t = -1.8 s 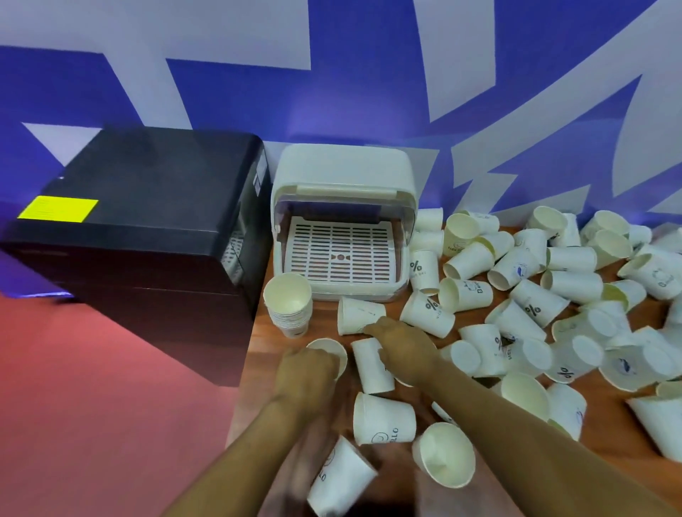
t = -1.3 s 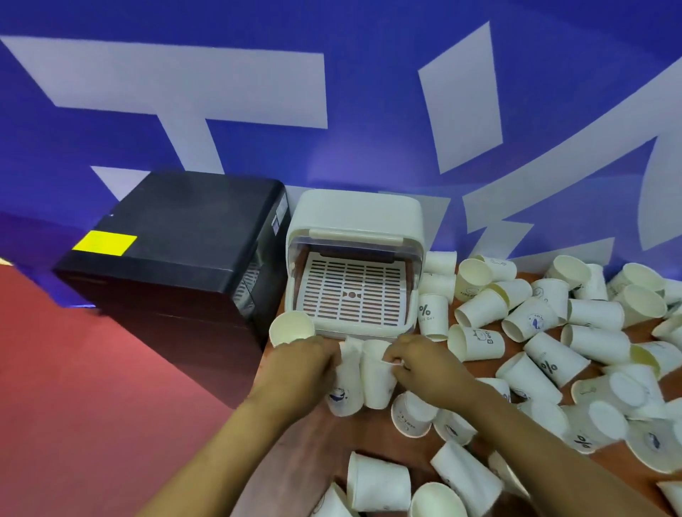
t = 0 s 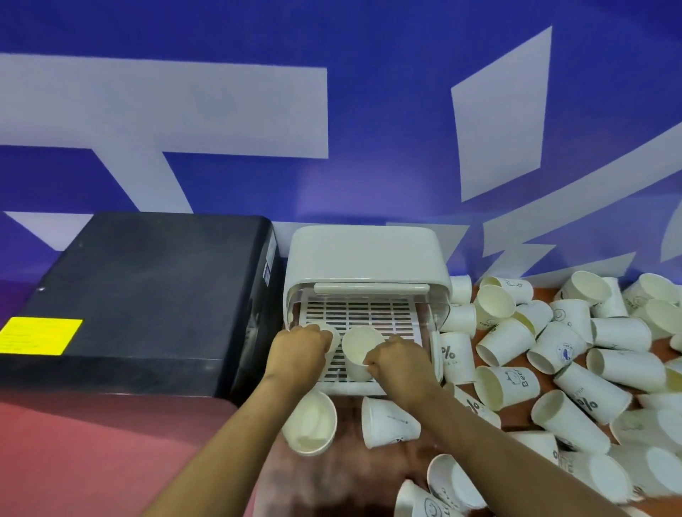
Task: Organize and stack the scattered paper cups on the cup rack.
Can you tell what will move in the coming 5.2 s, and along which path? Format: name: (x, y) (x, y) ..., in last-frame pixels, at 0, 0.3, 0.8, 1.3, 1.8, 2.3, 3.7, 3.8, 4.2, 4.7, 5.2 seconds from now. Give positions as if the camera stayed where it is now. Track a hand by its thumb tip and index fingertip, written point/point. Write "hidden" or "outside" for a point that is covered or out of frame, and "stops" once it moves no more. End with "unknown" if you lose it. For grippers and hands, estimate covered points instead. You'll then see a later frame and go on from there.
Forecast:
white paper cup with blue logo: (325, 339) (324, 352) (326, 362) (323, 375) (323, 375) (323, 375) (323, 375) (323, 375) (323, 375) hidden hidden
white paper cup: (361, 350) (361, 357) (363, 363) (363, 363) (363, 363) (363, 363) (363, 363) (363, 363) (363, 363) hidden hidden
white paper cup with small print: (389, 422) (389, 422) (389, 422) (389, 422) (389, 422) (420, 438) (315, 346) (312, 345) (316, 340) (314, 349) (319, 381)
white HELLO paper cup: (455, 482) (455, 482) (455, 482) (455, 482) (450, 482) (497, 456) (419, 383) (413, 371) (370, 341) (355, 357) (362, 389)
left hand: (316, 341)/(323, 343) (323, 354)/(327, 348) (328, 359)/(332, 350) (407, 456)/(398, 425) (404, 467)/(393, 434) (417, 457)/(417, 441) (305, 352)/(319, 343) (303, 354)/(317, 345) (302, 352)/(319, 349) (316, 359)/(328, 350) (346, 422)/(354, 408)
right hand: (374, 363)/(365, 358) (374, 374)/(360, 363) (422, 377)/(411, 360) (456, 506)/(434, 437) (466, 493)/(441, 447) (501, 479)/(495, 409) (428, 400)/(422, 398) (417, 390)/(413, 384) (373, 356)/(370, 354) (366, 375)/(352, 360) (416, 419)/(403, 402)

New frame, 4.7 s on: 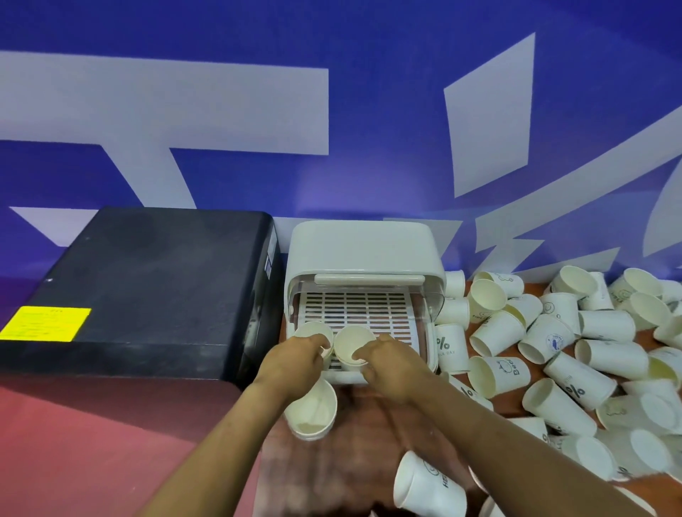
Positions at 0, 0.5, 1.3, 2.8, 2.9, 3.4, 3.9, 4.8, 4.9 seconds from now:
white paper cup with small print: (314, 339) (320, 366) (320, 366) (320, 366) (320, 366) hidden hidden hidden hidden
white HELLO paper cup: (354, 345) (361, 373) (361, 373) (361, 373) (361, 373) hidden hidden hidden hidden
white paper cup with dark print: outside outside outside (316, 321) (317, 320) (320, 333) (321, 342) (314, 341) (314, 341)
white HELLO paper cup: (428, 487) (428, 487) (419, 485) (367, 334) (366, 332) (362, 340) (360, 346) (361, 353) (361, 353)
left hand: (316, 348)/(327, 341) (346, 403)/(354, 390) outside (316, 336)/(326, 329) (315, 335)/(326, 329) (315, 339)/(327, 339) (325, 351)/(332, 350) (410, 434)/(423, 419) (421, 465)/(431, 447)
right hand: (364, 364)/(350, 351) (412, 404)/(400, 388) (430, 498)/(406, 458) (386, 361)/(390, 366) (384, 362)/(387, 365) (395, 385)/(392, 379) (375, 365)/(366, 356) (474, 453)/(462, 425) (498, 477)/(484, 447)

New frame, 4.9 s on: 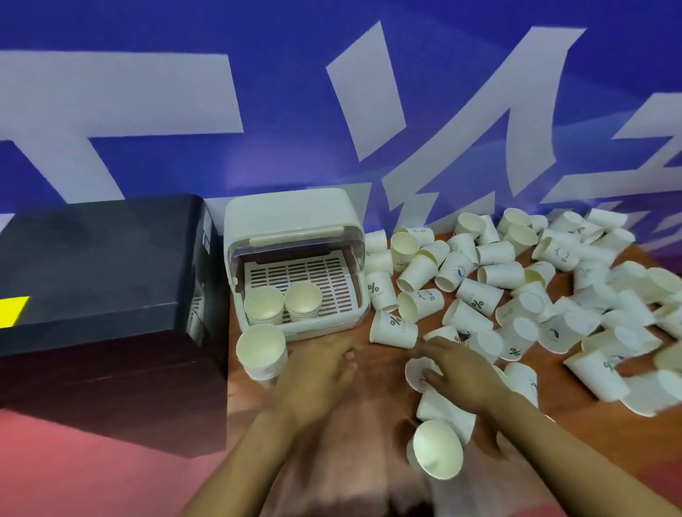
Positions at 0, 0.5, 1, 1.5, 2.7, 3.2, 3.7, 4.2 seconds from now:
white paper cup: (436, 449) (446, 454) (450, 453) (414, 432) (269, 290) (269, 297) (272, 302) (270, 307)
white paper cup: (447, 411) (454, 419) (450, 421) (451, 409) (310, 282) (306, 290) (303, 302) (303, 302)
left hand: (355, 360)/(363, 348) (443, 460)/(434, 427) (455, 479)/(443, 416) (432, 456)/(405, 403) (281, 297)/(259, 260) (278, 306)/(260, 273) (280, 307)/(260, 278) (316, 315)/(319, 286)
right hand: (420, 366)/(409, 350) (471, 404)/(444, 389) (502, 460)/(471, 435) (458, 379)/(446, 376) (332, 273)/(329, 271) (324, 285)/(318, 275) (323, 301)/(318, 290) (377, 311)/(372, 308)

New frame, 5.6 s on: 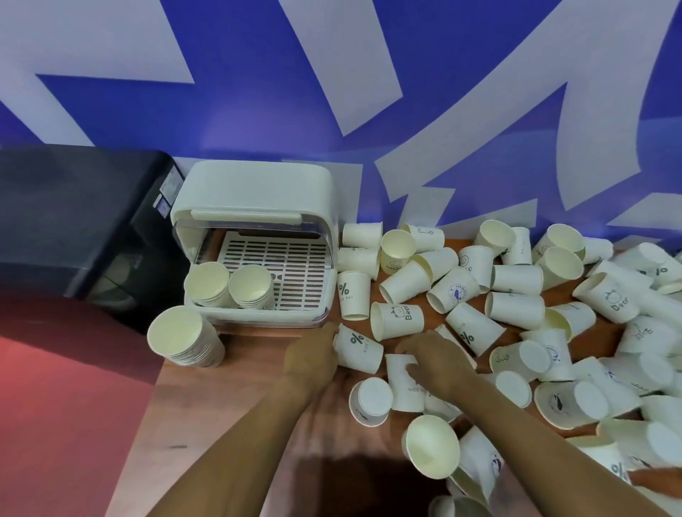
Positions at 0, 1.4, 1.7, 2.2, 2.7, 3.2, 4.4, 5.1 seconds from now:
white paper cup with percent sign: (357, 349) (191, 254) (185, 253) (199, 264) (211, 280) stops
white paper cup with small print: (405, 382) (270, 278) (253, 263) (241, 267) (249, 281) stops
white paper cup with blue logo: (371, 401) (371, 401) (371, 401) (371, 401) (371, 401) (371, 401) (382, 396) (362, 383)
white paper cup with dark print: (432, 446) (432, 446) (432, 446) hidden hidden hidden (419, 435) (415, 420)
left hand: (331, 346)/(338, 330) (171, 260)/(191, 252) (167, 262)/(187, 255) (181, 270)/(198, 266) (198, 282)/(213, 276) (211, 284)/(225, 271) (394, 423)/(386, 365) (368, 407)/(348, 372)
right hand: (405, 357)/(395, 346) (280, 285)/(278, 275) (265, 284)/(263, 277) (251, 299)/(246, 294) (256, 299)/(246, 289) (286, 315)/(278, 296) (420, 479)/(408, 401) (419, 462)/(412, 389)

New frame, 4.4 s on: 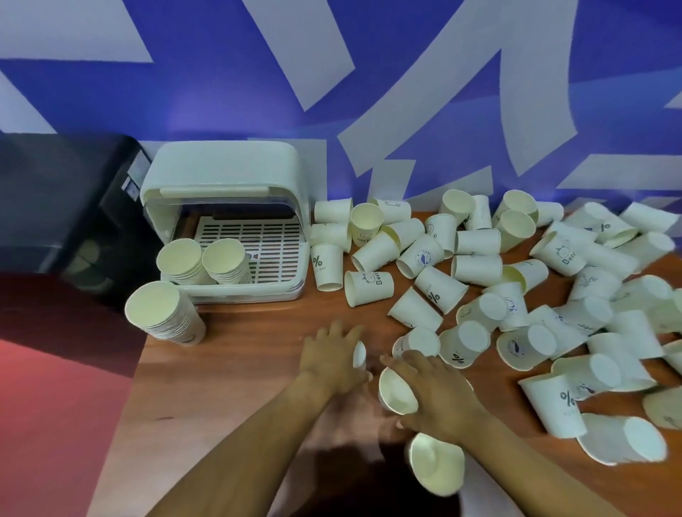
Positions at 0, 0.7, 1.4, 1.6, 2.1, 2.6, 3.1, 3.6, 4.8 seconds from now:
white paper cup with blue logo: (359, 355) (339, 343) (262, 315) (233, 300) (164, 238) (169, 239) (184, 251) (187, 254) (184, 259)
white paper cup with dark print: (397, 390) (395, 378) (328, 335) (299, 317) (244, 267) (220, 246) (221, 254) (224, 253) (228, 255)
white printed paper cup: (417, 344) (417, 344) hidden hidden hidden hidden hidden hidden (402, 354)
left hand: (369, 373)/(360, 324) (344, 360)/(324, 331) (270, 336)/(250, 276) (242, 315)/(223, 264) (173, 259)/(154, 210) (173, 244)/(159, 208) (188, 262)/(175, 226) (190, 260)/(178, 226) (344, 310)/(343, 271)
right hand: (393, 417)/(380, 352) (390, 399)/(382, 338) (317, 347)/(328, 291) (287, 326)/(300, 273) (232, 287)/(237, 233) (203, 262)/(210, 214) (202, 267)/(217, 221) (211, 278)/(224, 232) (402, 354)/(387, 321)

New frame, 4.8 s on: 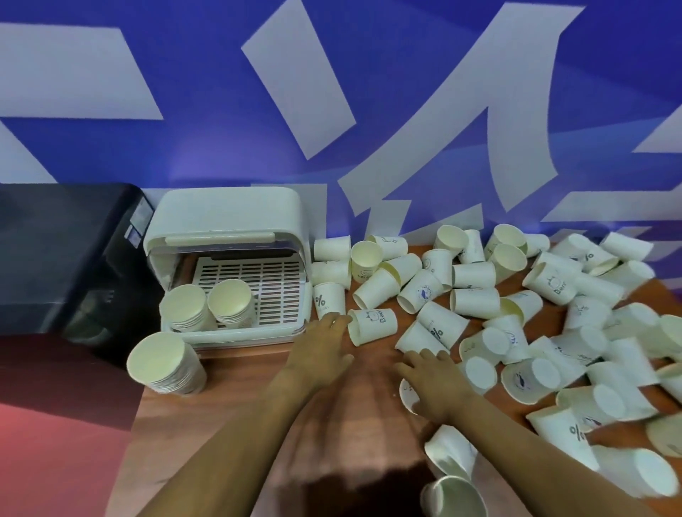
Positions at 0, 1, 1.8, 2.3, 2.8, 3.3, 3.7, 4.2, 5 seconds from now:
white Deer paper cup: (372, 325) (383, 327) (360, 342) (264, 326) (161, 285) (172, 294) (184, 295) (185, 302) (185, 302)
white printed paper cup: (411, 394) (415, 388) (417, 363) (333, 340) (259, 307) (232, 290) (230, 297) stops
left hand: (354, 353)/(350, 312) (375, 341)/(367, 307) (363, 355)/(350, 309) (271, 339)/(267, 288) (177, 294)/(159, 244) (185, 303)/(177, 259) (194, 308)/(188, 265) (201, 315)/(190, 265) (311, 404)/(317, 361)
right hand: (412, 395)/(395, 360) (428, 390)/(409, 363) (416, 380)/(404, 325) (328, 367)/(335, 309) (245, 330)/(257, 273) (213, 308)/(234, 260) (211, 311)/(237, 268) (234, 320)/(245, 270) (391, 399)/(394, 377)

